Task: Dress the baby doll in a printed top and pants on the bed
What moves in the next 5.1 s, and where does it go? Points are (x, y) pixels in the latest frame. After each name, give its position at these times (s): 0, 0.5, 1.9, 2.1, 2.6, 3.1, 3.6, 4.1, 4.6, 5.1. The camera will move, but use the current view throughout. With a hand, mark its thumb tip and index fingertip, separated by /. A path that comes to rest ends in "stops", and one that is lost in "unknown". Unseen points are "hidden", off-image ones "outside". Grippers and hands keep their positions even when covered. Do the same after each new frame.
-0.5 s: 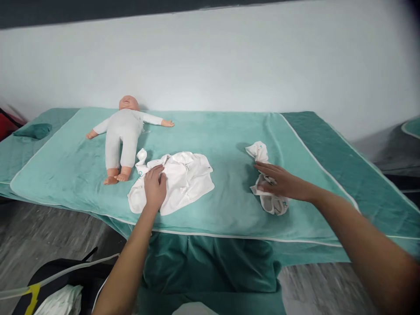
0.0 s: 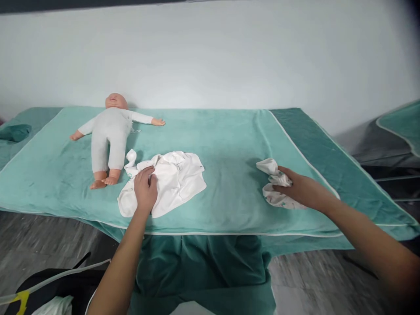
white printed baby top: (167, 181) (166, 183) (165, 170) (176, 158) (187, 157) (198, 153) (194, 163) (192, 155) (194, 152) (194, 149)
white printed baby pants: (277, 186) (274, 180) (291, 181) stops
left hand: (153, 175)/(155, 171) (149, 174)/(149, 164) (144, 138)/(150, 133) (147, 128)/(154, 124) (135, 134)/(143, 125) (147, 131)/(143, 134) (169, 143)/(171, 141) (181, 138)/(174, 128) (184, 134)/(176, 127) (187, 143)/(182, 140)
right hand: (268, 184)/(270, 172) (262, 181)/(266, 166) (182, 132)/(187, 136) (183, 127)/(187, 127) (238, 119)/(224, 115) (253, 127)/(246, 129) (212, 140)/(207, 135) (195, 138)/(203, 126) (196, 134)/(202, 127) (191, 141)/(194, 133)

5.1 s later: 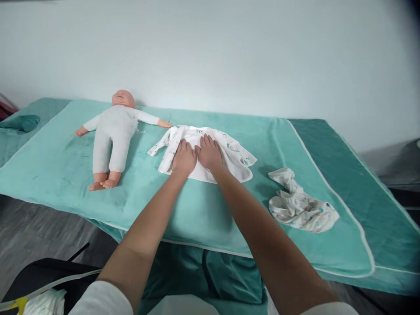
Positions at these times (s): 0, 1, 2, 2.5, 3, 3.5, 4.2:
left hand: (193, 149)/(189, 144) (193, 159)/(190, 164) (192, 158)/(189, 164) (192, 158)/(189, 164) (192, 158)/(189, 164) (192, 158)/(190, 164) (162, 160)/(157, 151)
right hand: (197, 146)/(201, 137) (247, 155)/(253, 150) (258, 152)/(261, 146) (258, 150)/(263, 143) (264, 144)/(263, 134) (246, 146)/(244, 137) (179, 148)/(181, 136)

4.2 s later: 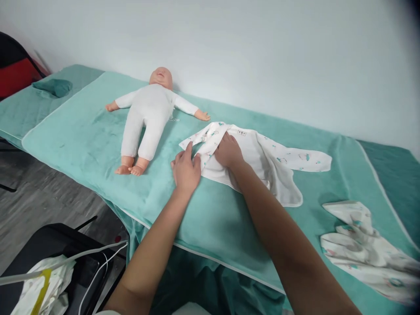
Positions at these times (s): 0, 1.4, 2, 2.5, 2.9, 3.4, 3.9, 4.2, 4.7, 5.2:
left hand: (195, 154)/(189, 143) (199, 169)/(199, 155) (190, 169)/(192, 159) (192, 163)/(191, 170) (187, 169)/(191, 152) (190, 166)/(193, 159) (188, 161)/(189, 163) (187, 161)/(189, 158) (194, 170)/(195, 155) (179, 162)/(179, 153)
right hand: (213, 144)/(217, 131) (208, 143)/(210, 133) (218, 141)/(214, 133) (203, 155)/(202, 146) (215, 134)/(219, 125) (214, 131)/(216, 127) (225, 128)/(221, 126) (228, 128)/(221, 121) (208, 137)/(215, 128) (202, 138)/(207, 123)

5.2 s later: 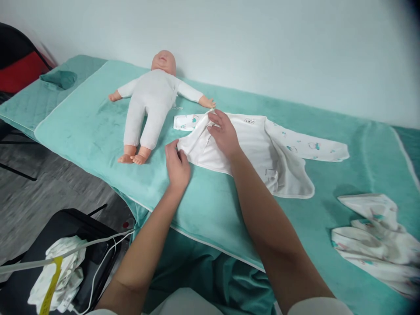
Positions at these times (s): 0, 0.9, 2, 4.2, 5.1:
white printed baby top: (249, 151) (253, 151) (245, 153) (292, 169) (292, 169)
baby doll: (152, 98) (152, 98) (152, 98) (253, 141) (267, 153)
left hand: (181, 151)/(181, 142) (194, 158)/(200, 157) (216, 167)/(209, 172) (239, 144)/(229, 128) (225, 133)/(227, 126)
right hand: (206, 126)/(211, 111) (204, 124)/(206, 114) (245, 121)/(240, 119) (273, 103)/(291, 92) (226, 114)/(222, 109)

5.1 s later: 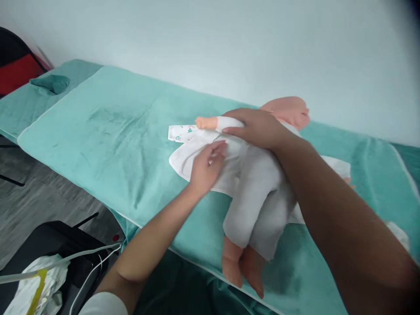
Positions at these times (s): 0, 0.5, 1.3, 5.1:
white printed baby top: (220, 166) (216, 165) (216, 166) (300, 172)
baby doll: (266, 175) (264, 173) (259, 171) (222, 142)
left hand: (221, 149)/(223, 141) (195, 132)/(196, 134) (233, 141)/(221, 146) (287, 137)/(289, 133)
right hand: (223, 129)/(218, 123) (223, 134)/(222, 130) (270, 120)/(263, 112) (376, 138)/(361, 136)

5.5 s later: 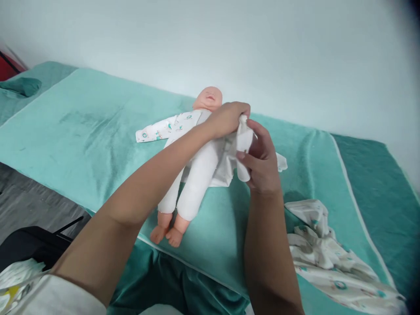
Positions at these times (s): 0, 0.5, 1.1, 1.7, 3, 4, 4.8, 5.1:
white printed baby top: (226, 157) (205, 147) (201, 147) (204, 148) (195, 146) stops
white printed baby pants: (329, 255) (329, 255) (329, 255) (329, 255) (329, 255) (342, 265) (350, 266) (292, 229)
left hand: (238, 123)/(243, 127) (184, 140)/(190, 137) (165, 172)/(166, 168) (157, 168)/(160, 166) (155, 175)/(163, 170) (134, 140)/(139, 129) (162, 306)/(173, 311) outside
right hand: (234, 151)/(247, 124) (218, 155)/(219, 147) (226, 190)/(231, 182) (222, 190)/(231, 187) (207, 122)/(208, 125) (281, 214)/(290, 206) (324, 245)/(327, 245) (308, 232)/(300, 242)

